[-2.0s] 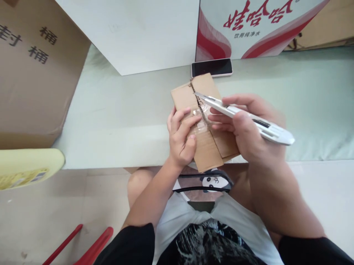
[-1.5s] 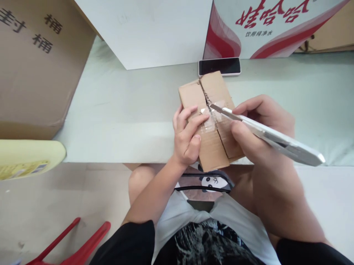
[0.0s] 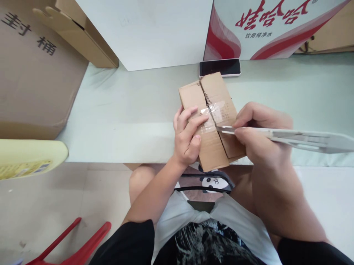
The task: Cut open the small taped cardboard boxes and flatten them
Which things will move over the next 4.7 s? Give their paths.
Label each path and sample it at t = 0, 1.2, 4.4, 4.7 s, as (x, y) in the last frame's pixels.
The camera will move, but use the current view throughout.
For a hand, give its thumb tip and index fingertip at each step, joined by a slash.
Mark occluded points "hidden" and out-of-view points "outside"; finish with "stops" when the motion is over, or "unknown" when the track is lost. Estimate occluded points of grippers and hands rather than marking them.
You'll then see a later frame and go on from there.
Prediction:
white utility knife: (290, 138) (234, 119) hidden (276, 119)
small taped cardboard box: (212, 120) (171, 104) hidden (206, 142)
left hand: (200, 137)/(207, 119) (144, 113)/(152, 110) unknown
right hand: (238, 132)/(241, 137) (220, 115)/(224, 115) unknown

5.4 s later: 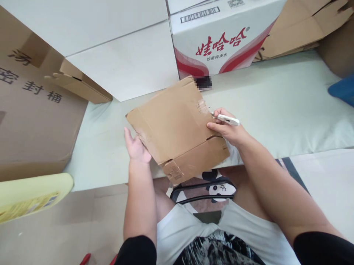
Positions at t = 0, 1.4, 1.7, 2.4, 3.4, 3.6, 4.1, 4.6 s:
white utility knife: (227, 119) outside outside (150, 86) (80, 95) (110, 108) (84, 105) (61, 134)
small taped cardboard box: (177, 129) outside (240, 63) stops
small taped cardboard box: (85, 83) (85, 83) (85, 83) (85, 83) (49, 109) (24, 128) (24, 128) (29, 132)
left hand: (135, 124)/(149, 124) (149, 128)/(154, 130) (145, 125)/(151, 128) (110, 141)/(118, 144) (85, 150)/(92, 152) (78, 154)/(85, 156) (84, 148)/(91, 151) (82, 150)/(89, 154)
right hand: (206, 126)/(215, 119) outside outside (135, 92)/(142, 97) (88, 107)/(82, 103) (109, 122)/(101, 116) (95, 114)/(88, 113) (71, 138)/(75, 137)

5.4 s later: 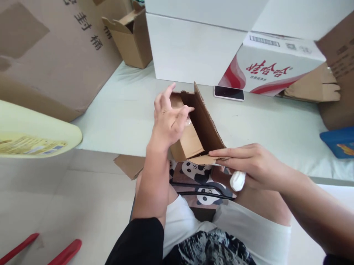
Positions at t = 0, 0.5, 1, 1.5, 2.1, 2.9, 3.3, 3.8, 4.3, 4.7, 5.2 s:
white utility knife: (237, 180) (249, 143) (249, 154) (255, 143) (252, 147) (267, 141) (269, 140) (263, 132) (259, 131) (315, 127) (311, 133)
small taped cardboard box: (194, 129) (217, 102) (230, 117) (241, 110) (232, 117) (227, 110) (241, 102) (247, 108) (249, 108) (261, 116) (271, 120)
right hand: (231, 165)/(216, 167) (242, 138)/(234, 137) (239, 145)/(237, 146) (235, 140)/(241, 121) (235, 143)/(231, 131) (246, 140)/(238, 119) (248, 137)/(249, 116) (249, 129)/(243, 123) (248, 128)/(240, 127) outside/(300, 121) (287, 118)/(273, 120)

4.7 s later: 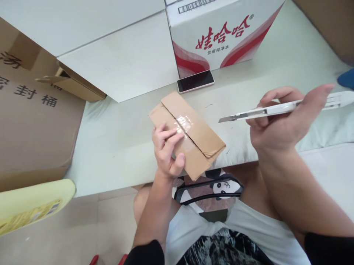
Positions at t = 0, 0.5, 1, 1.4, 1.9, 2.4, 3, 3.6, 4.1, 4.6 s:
white utility knife: (285, 108) (279, 123) (235, 150) (235, 146) (235, 144) (232, 145) (231, 144) (234, 146) (233, 146) (237, 148)
small taped cardboard box: (187, 135) (197, 138) (191, 137) stops
left hand: (182, 154)/(184, 135) (188, 157)/(190, 138) (191, 157)/(193, 138) (191, 159)/(196, 138) (191, 159)/(196, 137) (191, 159)/(196, 137) (190, 159)/(195, 138) (191, 158)/(195, 139) (190, 158)/(195, 138) (193, 159)/(196, 138)
right hand: (353, 69)/(265, 105) (237, 113)/(232, 113) (200, 138)/(196, 132) (200, 136)/(201, 133) (200, 135)/(202, 132) (199, 135)/(200, 131) (199, 136)/(199, 131) (202, 138)/(202, 134) (200, 138)/(199, 133) (203, 138)/(202, 135)

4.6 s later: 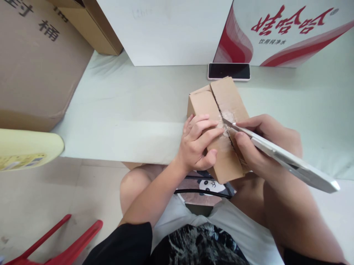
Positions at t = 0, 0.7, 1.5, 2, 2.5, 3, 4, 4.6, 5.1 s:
white utility knife: (282, 155) (282, 158) (288, 163) (291, 163) (293, 162) (298, 149) (298, 147) (330, 143) (344, 145)
small taped cardboard box: (220, 129) (220, 129) (220, 129) (220, 129) (220, 129) (222, 129) (220, 127) (235, 122) (232, 142)
left hand: (215, 153)/(223, 131) (214, 152)/(224, 131) (214, 152)/(223, 131) (215, 152)/(223, 132) (214, 152)/(223, 132) (215, 151)/(222, 132) (204, 147)/(205, 110) (194, 148)/(194, 133) (142, 122)/(164, 113)
right hand: (237, 134)/(235, 130) (239, 136)/(236, 133) (241, 140)/(238, 139) (242, 140)/(240, 140) (245, 143)/(244, 146) (260, 143)/(258, 145) (249, 132)/(263, 118) (282, 112)/(292, 110) (302, 114)/(299, 110)

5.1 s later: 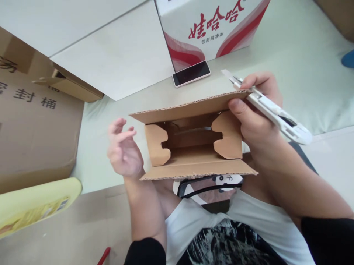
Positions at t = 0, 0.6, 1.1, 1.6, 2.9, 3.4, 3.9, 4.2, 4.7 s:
white utility knife: (271, 110) (250, 113) (226, 120) (233, 116) (240, 144) (233, 152) (228, 150) (212, 151) (203, 152)
small taped cardboard box: (194, 138) (189, 137) (185, 133) (183, 133) (182, 134) (182, 137) stops
left hand: (117, 149)/(134, 135) (152, 147)/(158, 147) (131, 143)/(142, 146) (130, 144)/(141, 147) (132, 140)/(143, 144) stops
right hand: (227, 98)/(234, 93) (212, 107)/(219, 100) (203, 134)/(212, 101) (211, 122)/(218, 98) (207, 137)/(207, 140) (205, 135)/(205, 136) (200, 138)/(203, 134) (199, 138)/(204, 134) (199, 138)/(205, 138)

